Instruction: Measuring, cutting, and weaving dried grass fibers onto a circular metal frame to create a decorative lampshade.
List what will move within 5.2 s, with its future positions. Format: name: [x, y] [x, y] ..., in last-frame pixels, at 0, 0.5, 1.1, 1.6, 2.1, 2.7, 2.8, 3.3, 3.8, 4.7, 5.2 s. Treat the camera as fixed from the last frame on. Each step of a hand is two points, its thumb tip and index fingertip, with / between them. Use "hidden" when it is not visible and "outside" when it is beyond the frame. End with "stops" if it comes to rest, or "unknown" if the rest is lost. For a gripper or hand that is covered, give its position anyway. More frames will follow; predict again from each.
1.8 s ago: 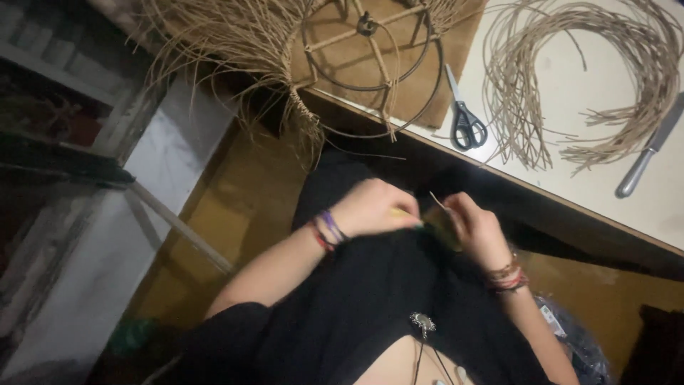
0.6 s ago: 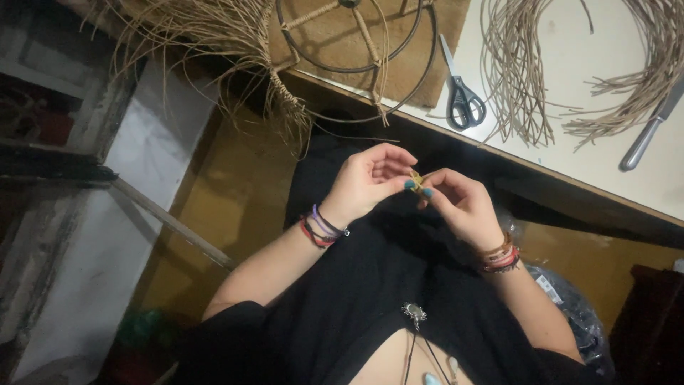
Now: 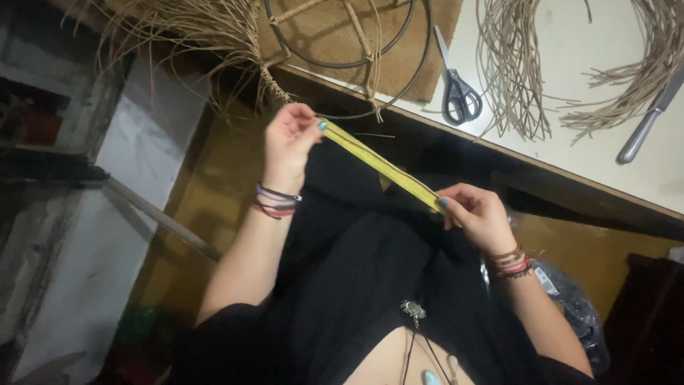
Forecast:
yellow measuring tape: [379, 167] [395, 199] [374, 184] [326, 185] [403, 205] [362, 199] [359, 194] [422, 220] [423, 216] [359, 194] [364, 191]
working strands of dried grass fiber: [382, 159] [388, 194] [377, 178] [417, 201] [406, 198] [444, 226] [443, 223] [431, 216] [432, 212] [452, 213] [467, 212]
left hand: [324, 123]/[313, 113] [360, 165]/[362, 158] [298, 151]/[295, 153] [415, 198]/[415, 197] [336, 179]/[334, 181] [434, 227]/[437, 229] [427, 222]/[430, 227] [396, 209]/[395, 215] [398, 205]/[393, 215] [445, 211]/[448, 210] [457, 207]/[458, 211]
right hand: [442, 200]/[435, 197] [413, 200]/[410, 199] [458, 203]/[452, 202] [422, 204]/[421, 203] [477, 224]/[473, 220] [453, 230]/[449, 227] [460, 231]/[455, 226] [473, 227]/[467, 224] [470, 222]/[465, 217] [454, 216]/[457, 214] [476, 214]/[469, 208]

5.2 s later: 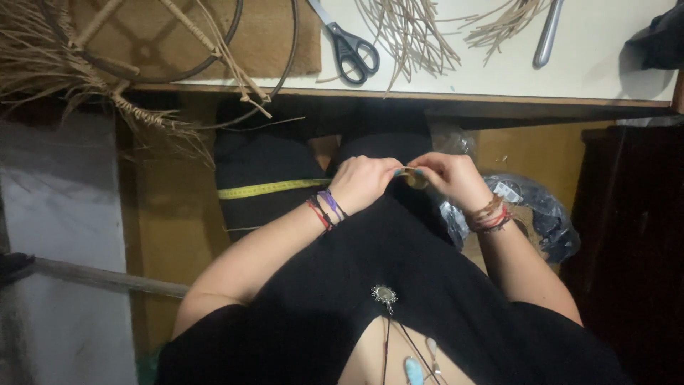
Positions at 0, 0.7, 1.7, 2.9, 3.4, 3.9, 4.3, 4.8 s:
yellow measuring tape: [294, 186] [314, 212] stops
black-handled scissors: [344, 44] [344, 44] [359, 170] [364, 112] [341, 38] stops
working strands of dried grass fiber: [407, 169] [379, 151] [354, 143] [335, 138] [341, 155] [342, 164] [344, 172] [276, 141]
left hand: [394, 168]/[398, 170] [341, 159]/[347, 161] [324, 157]/[330, 158] [303, 154]/[307, 164] [304, 160]/[308, 171] [332, 134]/[330, 127] [341, 147]/[335, 134] [174, 122]/[177, 117]
right hand: [416, 168]/[408, 163] [378, 110]/[370, 101] [358, 212]/[351, 181] [355, 152]/[351, 112] [346, 90]/[326, 113] [353, 144]/[337, 148] [334, 158]/[326, 175] [380, 160]/[373, 166]

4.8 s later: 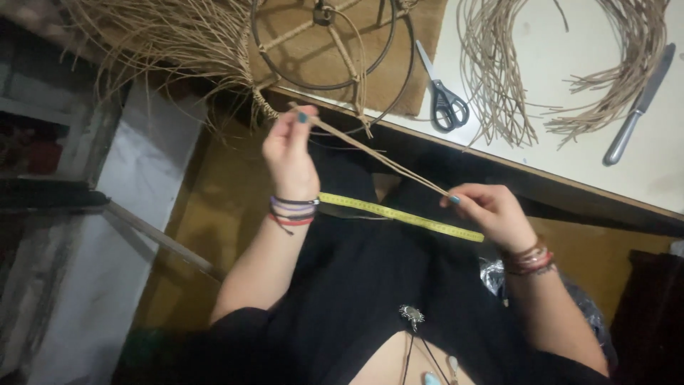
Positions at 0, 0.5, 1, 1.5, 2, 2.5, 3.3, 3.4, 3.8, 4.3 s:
black-handled scissors: [440, 94] [440, 94] [440, 94] [440, 94] [440, 94] [440, 94] [447, 95] [459, 98] [445, 210] [439, 209]
working strands of dried grass fiber: [374, 154] [411, 204] [378, 192] [420, 212] [390, 189] [411, 201] [406, 159] [408, 158] [420, 163] [432, 195]
left hand: [308, 116]/[311, 113] [412, 205]/[402, 202] [279, 181]/[284, 191] [413, 213]/[408, 214] [322, 179]/[320, 181] [408, 208]/[410, 187] [375, 163]/[373, 174] [375, 162]/[374, 173] [390, 169]/[389, 177] [412, 205]/[406, 212]
right hand: [452, 197]/[443, 200] [415, 205]/[414, 209] [474, 214]/[469, 218] [425, 212]/[426, 217] [455, 196]/[455, 209] [417, 202]/[418, 203] [449, 124]/[460, 105] [455, 132]/[466, 107] [456, 242]/[437, 229] [434, 235]/[429, 226]

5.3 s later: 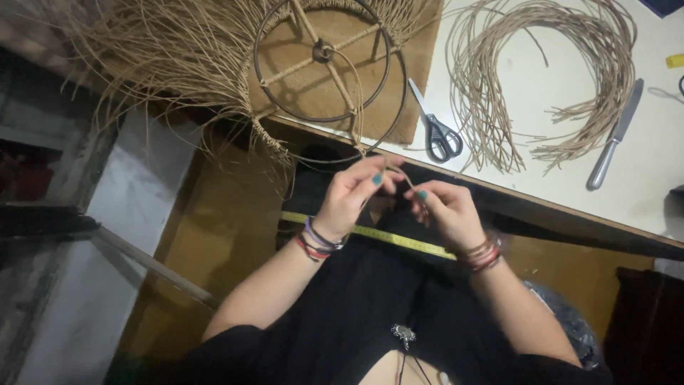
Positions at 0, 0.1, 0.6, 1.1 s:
working strands of dried grass fiber: [401, 173] [410, 175] [411, 173] [368, 196]
left hand: [380, 180]/[393, 192] [385, 169]/[400, 173] [410, 177]/[423, 182] [267, 138]/[275, 136]
right hand: [418, 191]/[408, 198] [418, 192]/[409, 191] [410, 189]/[399, 183] [446, 221]/[436, 223]

